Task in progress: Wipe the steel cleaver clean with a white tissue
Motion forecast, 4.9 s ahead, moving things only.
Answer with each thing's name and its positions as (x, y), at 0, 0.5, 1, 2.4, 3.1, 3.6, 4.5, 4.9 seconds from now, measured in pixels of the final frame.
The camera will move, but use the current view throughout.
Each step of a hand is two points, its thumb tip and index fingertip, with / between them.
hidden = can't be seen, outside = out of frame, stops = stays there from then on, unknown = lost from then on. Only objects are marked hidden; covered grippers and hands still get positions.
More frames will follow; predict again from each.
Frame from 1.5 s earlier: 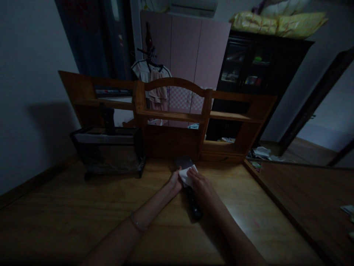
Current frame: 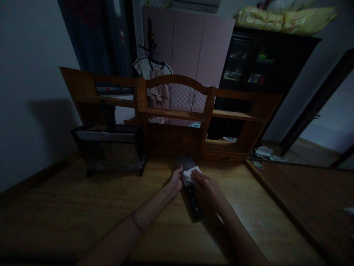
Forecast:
white tissue: (191, 175) (201, 169) (192, 175) (188, 189) (195, 213) (204, 210) (190, 205) (201, 195)
right hand: (197, 181)/(190, 175) (208, 176)/(202, 166) (198, 182)/(190, 174) (200, 195)/(183, 186) (207, 230)/(191, 211) (218, 231)/(200, 210) (204, 222)/(189, 203) (213, 206)/(199, 191)

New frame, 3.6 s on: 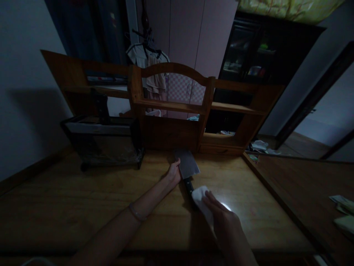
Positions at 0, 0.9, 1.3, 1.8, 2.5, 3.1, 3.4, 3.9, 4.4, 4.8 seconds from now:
steel cleaver with black handle: (188, 172) (188, 169) (188, 171) (187, 167) (188, 170) (188, 165) (188, 165) (188, 167) (188, 170) (188, 165)
white tissue: (202, 201) (188, 197) (199, 188) (186, 190) (194, 204) (188, 181) (188, 181) (188, 186) (195, 207) (191, 183)
right hand: (216, 220)/(198, 201) (202, 212)/(188, 195) (211, 198)/(198, 183) (202, 203)/(186, 185) (213, 216)/(196, 198) (196, 198)/(180, 185) (196, 197)/(183, 188) (200, 206)/(184, 190) (209, 227)/(188, 209) (206, 206)/(189, 187)

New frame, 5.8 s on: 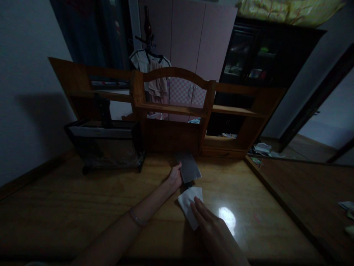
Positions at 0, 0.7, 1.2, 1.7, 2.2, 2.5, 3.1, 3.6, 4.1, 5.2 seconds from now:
white tissue: (190, 204) (189, 204) (188, 194) (193, 207) (204, 203) (190, 186) (196, 214) (187, 186) (192, 198) (187, 187)
right hand: (209, 225)/(191, 204) (204, 214)/(191, 191) (198, 204)/(184, 186) (206, 222)/(187, 202) (217, 209)/(202, 192) (196, 200)/(181, 184) (205, 216)/(190, 207) (191, 191)/(181, 182) (201, 210)/(186, 194) (197, 201)/(182, 185)

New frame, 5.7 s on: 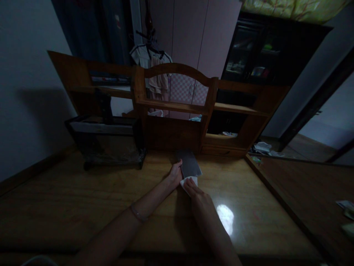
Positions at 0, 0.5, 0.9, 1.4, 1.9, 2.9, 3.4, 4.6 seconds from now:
white tissue: (188, 184) (188, 183) (191, 193) (194, 202) (188, 182) (188, 183) (194, 201) (194, 203)
right hand: (199, 199)/(183, 182) (199, 200)/(183, 182) (202, 211)/(186, 194) (213, 226)/(191, 204) (198, 198)/(182, 182) (198, 203)/(184, 183) (204, 231)/(188, 205) (206, 228)/(188, 204)

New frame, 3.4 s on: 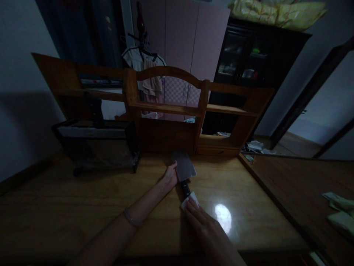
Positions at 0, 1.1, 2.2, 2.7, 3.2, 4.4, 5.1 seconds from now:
steel cleaver with black handle: (184, 172) (185, 173) (175, 178) (168, 172) stops
white tissue: (189, 202) (189, 203) (180, 200) (177, 198) (175, 193) (175, 190) (179, 202)
left hand: (178, 161)/(184, 161) (178, 161)/(184, 161) (170, 159)/(172, 166) (173, 162)/(173, 167) (176, 164)/(172, 167) (176, 163)/(173, 166) (175, 160)/(175, 165)
right hand: (199, 231)/(183, 206) (201, 228)/(183, 206) (196, 218)/(176, 198) (192, 216)/(173, 197) (189, 212)/(172, 191) (188, 209)/(173, 189) (191, 230)/(181, 204)

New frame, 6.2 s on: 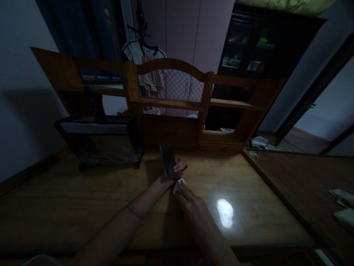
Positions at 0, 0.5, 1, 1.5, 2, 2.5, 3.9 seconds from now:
white tissue: (179, 186) (184, 201) (187, 211) (178, 188) (181, 201) (181, 173) (199, 189)
right hand: (187, 201)/(172, 189) (191, 228)/(175, 209) (201, 236)/(181, 218) (193, 204)/(176, 186) (195, 227)/(177, 202) (195, 191)/(180, 173) (209, 195)/(200, 179)

